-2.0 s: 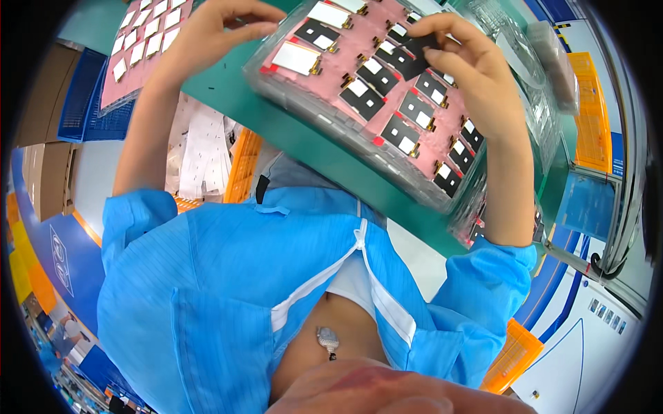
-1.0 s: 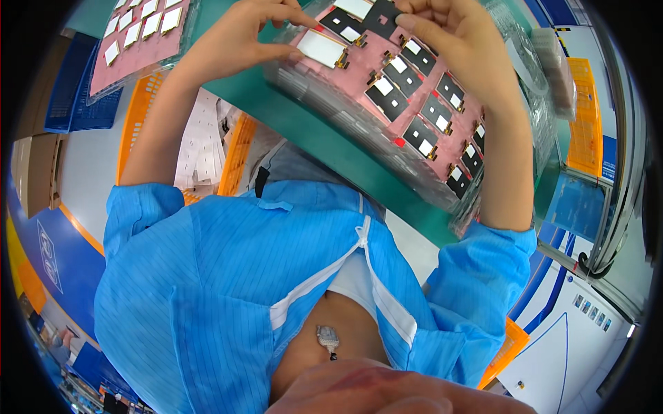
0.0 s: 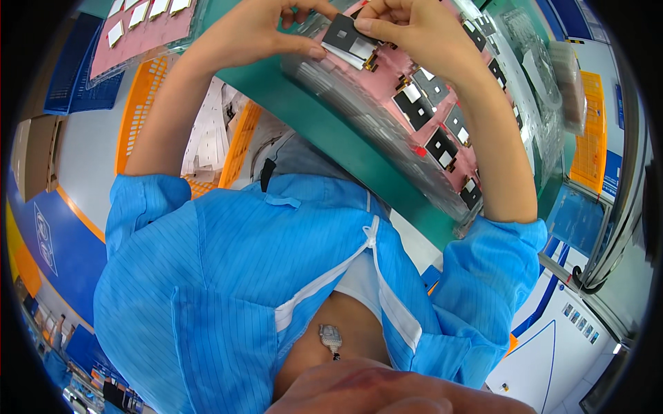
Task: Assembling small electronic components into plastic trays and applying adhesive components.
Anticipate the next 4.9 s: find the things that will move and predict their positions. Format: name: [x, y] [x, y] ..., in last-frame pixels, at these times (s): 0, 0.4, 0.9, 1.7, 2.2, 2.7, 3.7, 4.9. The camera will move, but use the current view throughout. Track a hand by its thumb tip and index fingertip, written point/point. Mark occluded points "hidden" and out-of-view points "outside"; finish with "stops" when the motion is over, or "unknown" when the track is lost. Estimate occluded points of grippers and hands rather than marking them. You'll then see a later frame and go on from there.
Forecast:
left hand: [319, 59]/[336, 22] [320, 60]/[338, 21] [321, 61]/[336, 23] [318, 59]/[332, 24] [318, 58]/[333, 22] [313, 46]/[336, 17] [472, 30]/[472, 31] [470, 36]/[471, 30]
right hand: [355, 28]/[358, 32] [356, 31]/[359, 36] [353, 32]/[358, 38] [353, 35]/[359, 41] [354, 37]/[363, 35] [356, 29]/[365, 18] [473, 48]/[478, 46] [468, 46]/[476, 46]

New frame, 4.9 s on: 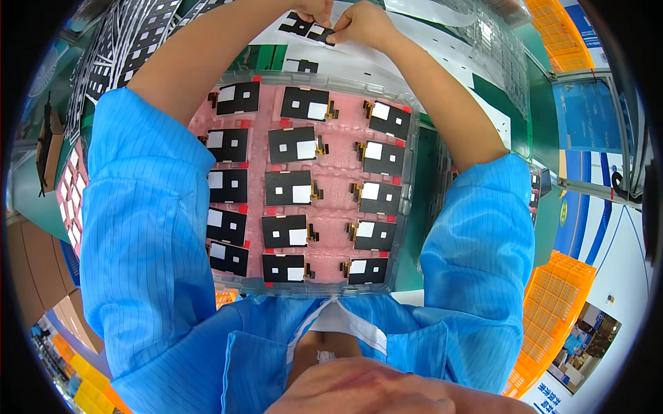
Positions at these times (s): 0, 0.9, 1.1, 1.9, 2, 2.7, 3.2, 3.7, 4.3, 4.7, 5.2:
black adhesive film with square cutouts: [322, 34] [320, 19] [218, 104] [184, 126] [180, 133] [195, 136] [195, 138] [196, 138] [194, 141] stops
left hand: [326, 28]/[323, 20] [183, 29]/[185, 26] [144, 134]/[147, 126] [167, 172]/[165, 141] [154, 198]/[146, 171] [164, 178]/[160, 148] stops
right hand: [330, 43]/[340, 33] [322, 29]/[299, 4] [221, 102]/[177, 78] [167, 129]/[167, 125] [164, 135]/[165, 129] [173, 133]/[178, 130] [171, 136]/[176, 132] [172, 137]/[176, 131] [171, 140]/[175, 135] [167, 145]/[169, 135] [171, 146]/[179, 129]

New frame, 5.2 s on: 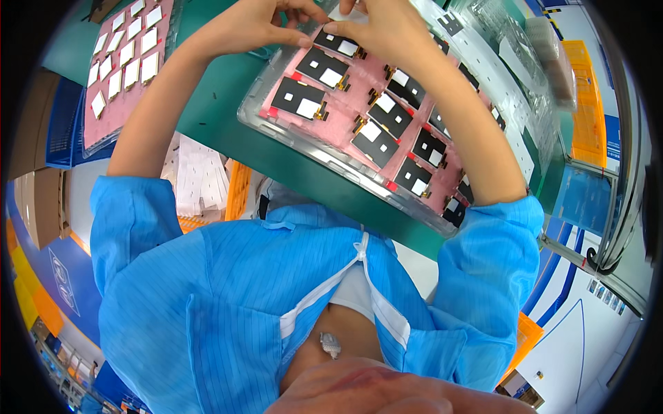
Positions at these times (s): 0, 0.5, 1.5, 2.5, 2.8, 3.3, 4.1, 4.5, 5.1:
black adhesive film with square cutouts: hidden hidden [433, 29] [437, 29] [464, 29] [431, 5] [366, 4] [355, 19] [350, 21]
left hand: [308, 46]/[319, 24] [312, 20]/[309, 19] [435, 27]/[441, 18] [434, 35]/[448, 22] [430, 34]/[445, 18] outside [322, 26]/[334, 5] stops
right hand: [326, 30]/[343, 24] [327, 23]/[353, 23] [442, 34]/[442, 28] [443, 29]/[446, 33] [464, 27]/[464, 28] [445, 20]/outside [374, 6]/outside [353, 8]/[359, 7] [348, 11]/[353, 12]

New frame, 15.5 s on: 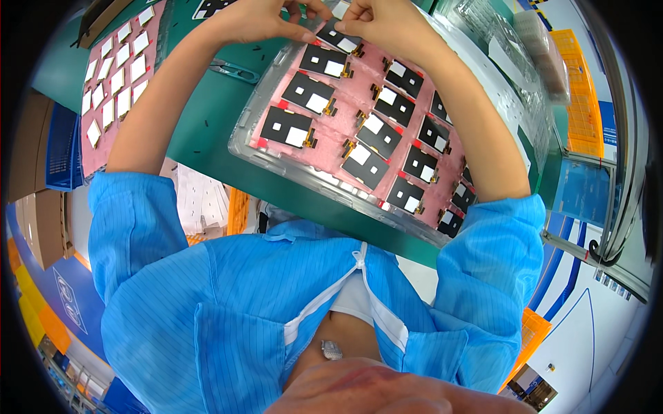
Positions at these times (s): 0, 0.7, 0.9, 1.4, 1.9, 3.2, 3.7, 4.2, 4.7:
black adhesive film with square cutouts: [339, 37] [334, 38] [335, 39] [333, 37] [348, 21] [341, 36] stops
right hand: [340, 28]/[354, 28] [341, 39]/[346, 31] [340, 36]/[347, 31] [338, 32]/[350, 26] [357, 14]/[366, 15] [337, 26]/[344, 32] [334, 25]/[342, 32] [336, 26]/[346, 32] [335, 30]/[350, 29]

